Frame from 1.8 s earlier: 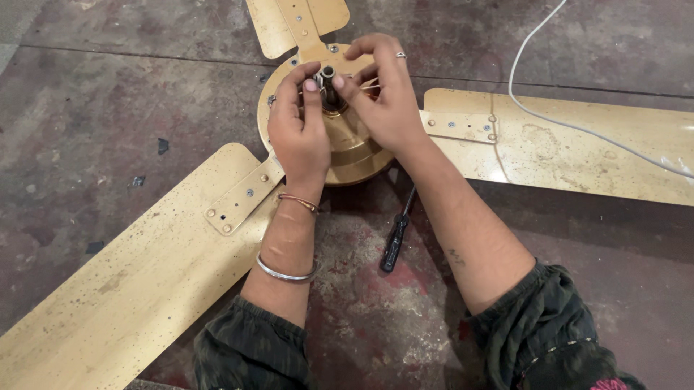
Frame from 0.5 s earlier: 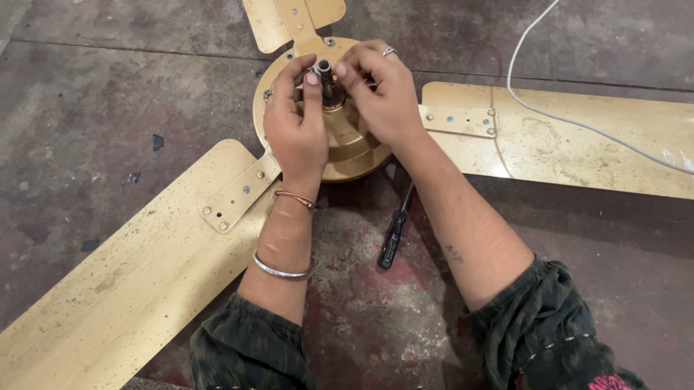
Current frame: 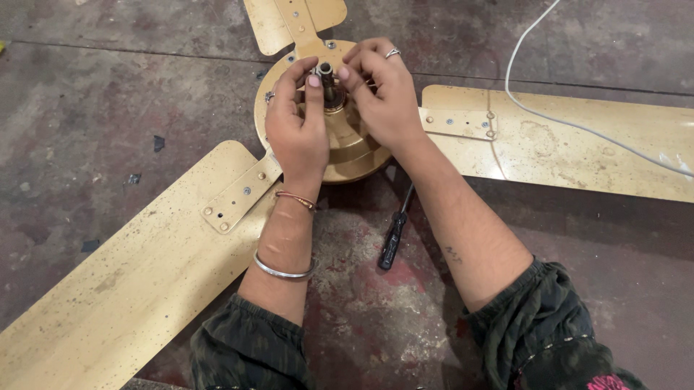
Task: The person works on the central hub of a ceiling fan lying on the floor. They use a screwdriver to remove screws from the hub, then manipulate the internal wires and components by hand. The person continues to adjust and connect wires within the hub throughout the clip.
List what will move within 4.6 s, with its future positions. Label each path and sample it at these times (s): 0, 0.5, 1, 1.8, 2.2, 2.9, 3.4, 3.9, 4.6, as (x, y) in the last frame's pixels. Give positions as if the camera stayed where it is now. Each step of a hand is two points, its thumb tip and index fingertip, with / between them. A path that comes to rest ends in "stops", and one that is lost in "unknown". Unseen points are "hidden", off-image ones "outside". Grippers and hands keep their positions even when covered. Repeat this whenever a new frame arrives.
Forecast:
right hand: (341, 70)/(347, 73) (336, 78)/(345, 66) (333, 78)/(349, 57) (340, 74)/(350, 64) (339, 75)/(349, 70) (345, 63)/(351, 68) (342, 83)/(349, 68) (347, 59)/(359, 66) (351, 65)/(362, 49)

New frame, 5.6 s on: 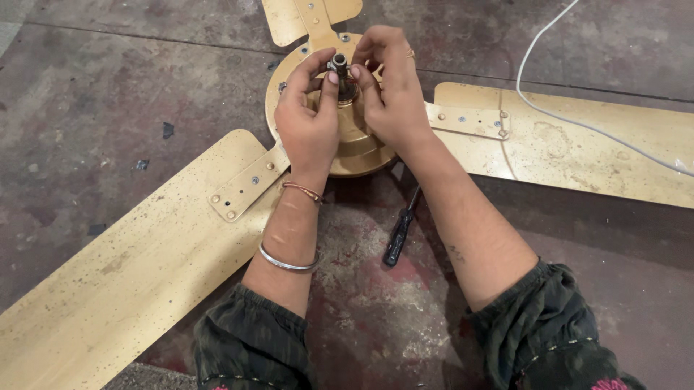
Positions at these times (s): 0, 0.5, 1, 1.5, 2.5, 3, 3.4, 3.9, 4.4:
black-handled screwdriver: (403, 223) (403, 223) (403, 223) (403, 223) (403, 223) (403, 223) (403, 223) (403, 223) (419, 205)
long metal bolt: (342, 67) (343, 66) (339, 80) (284, 88) outside outside outside outside outside
left hand: (332, 73)/(329, 51) (332, 74)/(328, 51) (323, 81)/(325, 65) (274, 96)/(282, 90) outside outside outside (678, 194)/outside (429, 112)/(418, 67)
right hand: (358, 68)/(367, 43) (361, 66)/(374, 48) (395, 105)/(409, 104) (500, 215)/(501, 205) outside outside outside outside (457, 210)/(432, 187)

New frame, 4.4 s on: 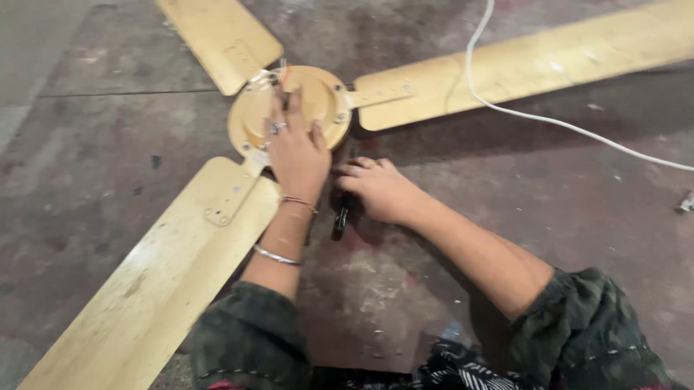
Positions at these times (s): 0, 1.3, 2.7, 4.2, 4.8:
black-handled screwdriver: (345, 206) (359, 72) (332, 65) (338, 63) (325, 63)
left hand: (317, 121)/(295, 86) (335, 144)/(308, 113) (333, 135)/(307, 103) (334, 72)/(310, 25) (322, 68)/(307, 30)
right hand: (363, 200)/(338, 184) (337, 64)/(357, 55) (316, 41)/(325, 10) (329, 30)/(335, 8) (316, 35)/(310, 21)

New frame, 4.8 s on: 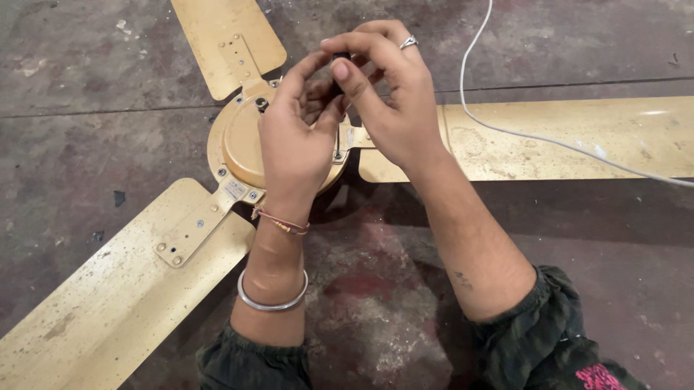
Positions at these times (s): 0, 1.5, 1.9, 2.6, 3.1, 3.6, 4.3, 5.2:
black-handled screwdriver: (340, 87) (345, 98) (349, 100) (341, 94) (342, 106) (338, 103) (345, 95) (343, 94)
left hand: (341, 99)/(325, 54) (355, 105)/(331, 61) (363, 105)/(336, 48) (346, 97)/(320, 40) (356, 103)/(325, 70) (341, 96)/(327, 47) (352, 100)/(331, 47) (347, 104)/(324, 50)
right hand: (338, 66)/(332, 49) (325, 92)/(333, 63) (336, 78)/(339, 56) (348, 68)/(337, 53) (322, 88)/(322, 68) (344, 66)/(334, 56) (361, 69)/(336, 54) (346, 79)/(335, 60)

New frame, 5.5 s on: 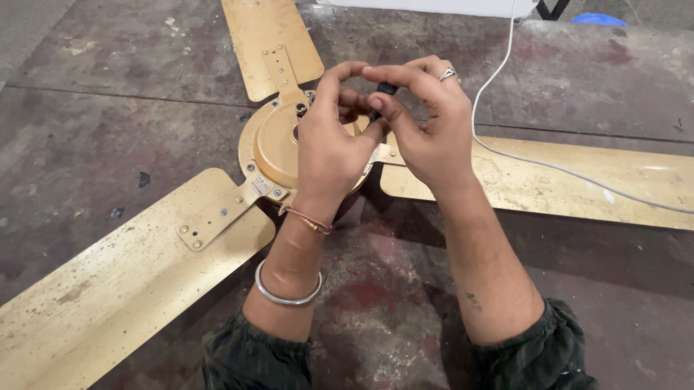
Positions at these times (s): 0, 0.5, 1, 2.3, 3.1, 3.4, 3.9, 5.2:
left hand: (384, 118)/(363, 67) (382, 111)/(356, 69) (384, 109)/(366, 66) (380, 105)/(361, 51) (386, 113)/(372, 58) (387, 113)/(359, 62) (381, 116)/(367, 72) (348, 155)/(363, 124)
right hand: (373, 96)/(374, 71) (373, 100)/(377, 74) (385, 87)/(376, 67) (396, 84)/(379, 67) (392, 87)/(375, 68) (360, 105)/(361, 86) (375, 105)/(360, 69) (409, 89)/(375, 69)

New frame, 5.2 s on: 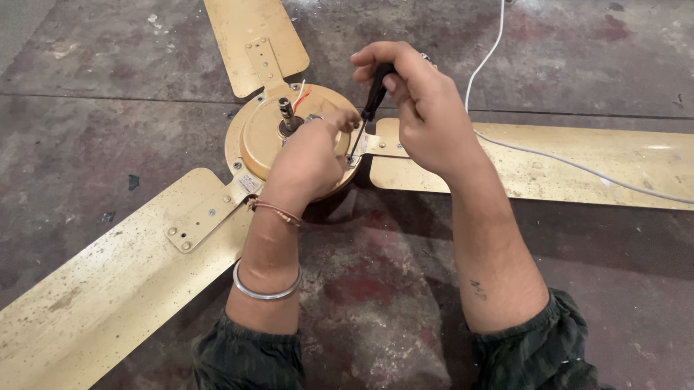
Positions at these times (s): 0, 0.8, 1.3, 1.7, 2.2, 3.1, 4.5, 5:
black-handled screwdriver: (371, 108) (389, 102) (413, 111) (435, 110) (419, 82) (485, 337) (506, 263) (397, 101)
short silver screw: (350, 161) (353, 155) (345, 140) (389, 146) (510, 200) outside outside hidden
left hand: (342, 150)/(355, 116) (345, 157)/(358, 149) (352, 147)/(341, 134) (379, 151)/(381, 136) (451, 189)/(447, 174) (653, 277)/(675, 268) (362, 162)/(346, 126) (370, 168)/(347, 137)
right hand: (399, 78)/(361, 59) (395, 56)/(384, 40) (401, 56)/(396, 46) (405, 67)/(413, 45) (403, 76)/(408, 60) outside/(430, 377) (472, 267)/(457, 245) (399, 99)/(408, 47)

